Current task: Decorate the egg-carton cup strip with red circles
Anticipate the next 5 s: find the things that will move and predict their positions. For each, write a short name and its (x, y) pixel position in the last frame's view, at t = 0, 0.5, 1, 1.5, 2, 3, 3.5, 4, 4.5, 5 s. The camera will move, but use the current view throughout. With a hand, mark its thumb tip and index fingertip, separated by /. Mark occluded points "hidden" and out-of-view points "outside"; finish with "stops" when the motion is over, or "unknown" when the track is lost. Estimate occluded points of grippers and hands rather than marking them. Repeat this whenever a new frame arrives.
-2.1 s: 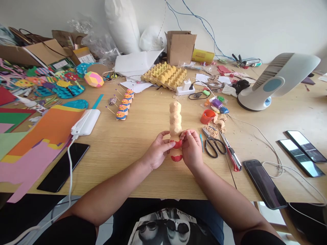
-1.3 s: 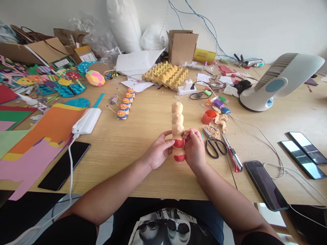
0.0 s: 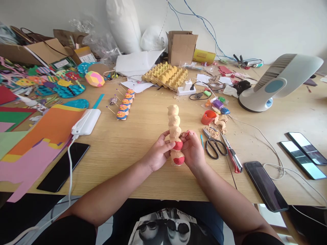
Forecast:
left hand: (175, 142)/(173, 132) (175, 143)/(171, 134) (176, 144)/(172, 134) (172, 138)/(176, 134) (173, 140)/(173, 130) (173, 140)/(172, 129) (174, 140)/(171, 129) (174, 141)/(168, 128) (173, 142)/(171, 129) (172, 142)/(174, 130)

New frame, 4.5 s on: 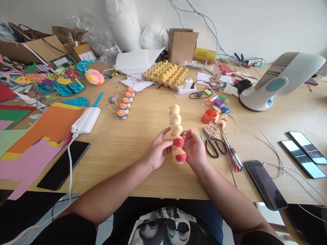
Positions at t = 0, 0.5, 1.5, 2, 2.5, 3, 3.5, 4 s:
egg-carton cup strip with red circles: (177, 133) (176, 133) (177, 133) (177, 133) (169, 125) (159, 117) stops
left hand: (173, 141)/(171, 128) (173, 141)/(174, 129) (173, 138)/(172, 127) (173, 136)/(174, 133) (167, 132)/(171, 134) (164, 130)/(168, 130) stops
right hand: (191, 128)/(191, 133) (190, 128)/(191, 133) (191, 128)/(191, 133) (191, 128)/(192, 133) (188, 129)/(187, 130) (172, 137)/(176, 135) (172, 140)/(174, 136) (173, 138)/(172, 140)

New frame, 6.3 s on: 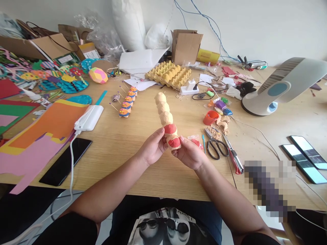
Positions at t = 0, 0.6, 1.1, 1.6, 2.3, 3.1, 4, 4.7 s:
egg-carton cup strip with red circles: (168, 122) (177, 115) (177, 115) (177, 114) (172, 114) (175, 112) stops
left hand: (165, 128)/(171, 131) (170, 135)/(172, 141) (170, 134)/(171, 141) (171, 134)/(174, 139) (172, 137)/(171, 141) stops

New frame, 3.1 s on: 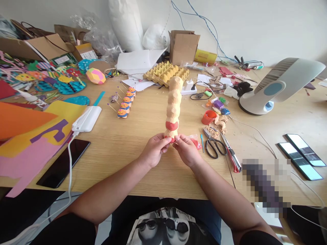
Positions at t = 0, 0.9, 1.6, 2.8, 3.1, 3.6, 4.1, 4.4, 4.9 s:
left hand: (172, 137)/(172, 141) (171, 135)/(171, 140) (172, 138)/(172, 140) (168, 134)/(168, 139) (167, 132)/(171, 137) (169, 134)/(170, 140) (168, 132)/(171, 139) (168, 134)/(172, 139) (171, 136)/(170, 139)

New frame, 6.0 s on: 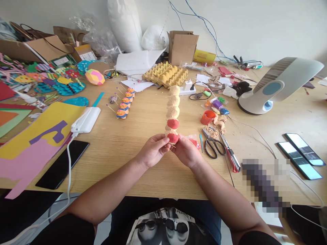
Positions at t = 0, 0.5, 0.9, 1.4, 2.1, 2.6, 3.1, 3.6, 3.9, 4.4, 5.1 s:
egg-carton cup strip with red circles: (173, 115) (173, 115) (171, 116) (169, 115) (171, 115) (172, 115) (171, 115) (169, 116) (170, 117) (167, 116) (166, 114)
right hand: (178, 134)/(173, 138) (179, 133)/(174, 138) (178, 134)/(174, 138) (177, 136)/(173, 141) (177, 138)/(172, 143) (176, 140)/(173, 145) (176, 138)/(172, 142) (174, 138)/(171, 142) (174, 137)/(172, 141) (172, 138)/(172, 141) (171, 141)/(174, 142)

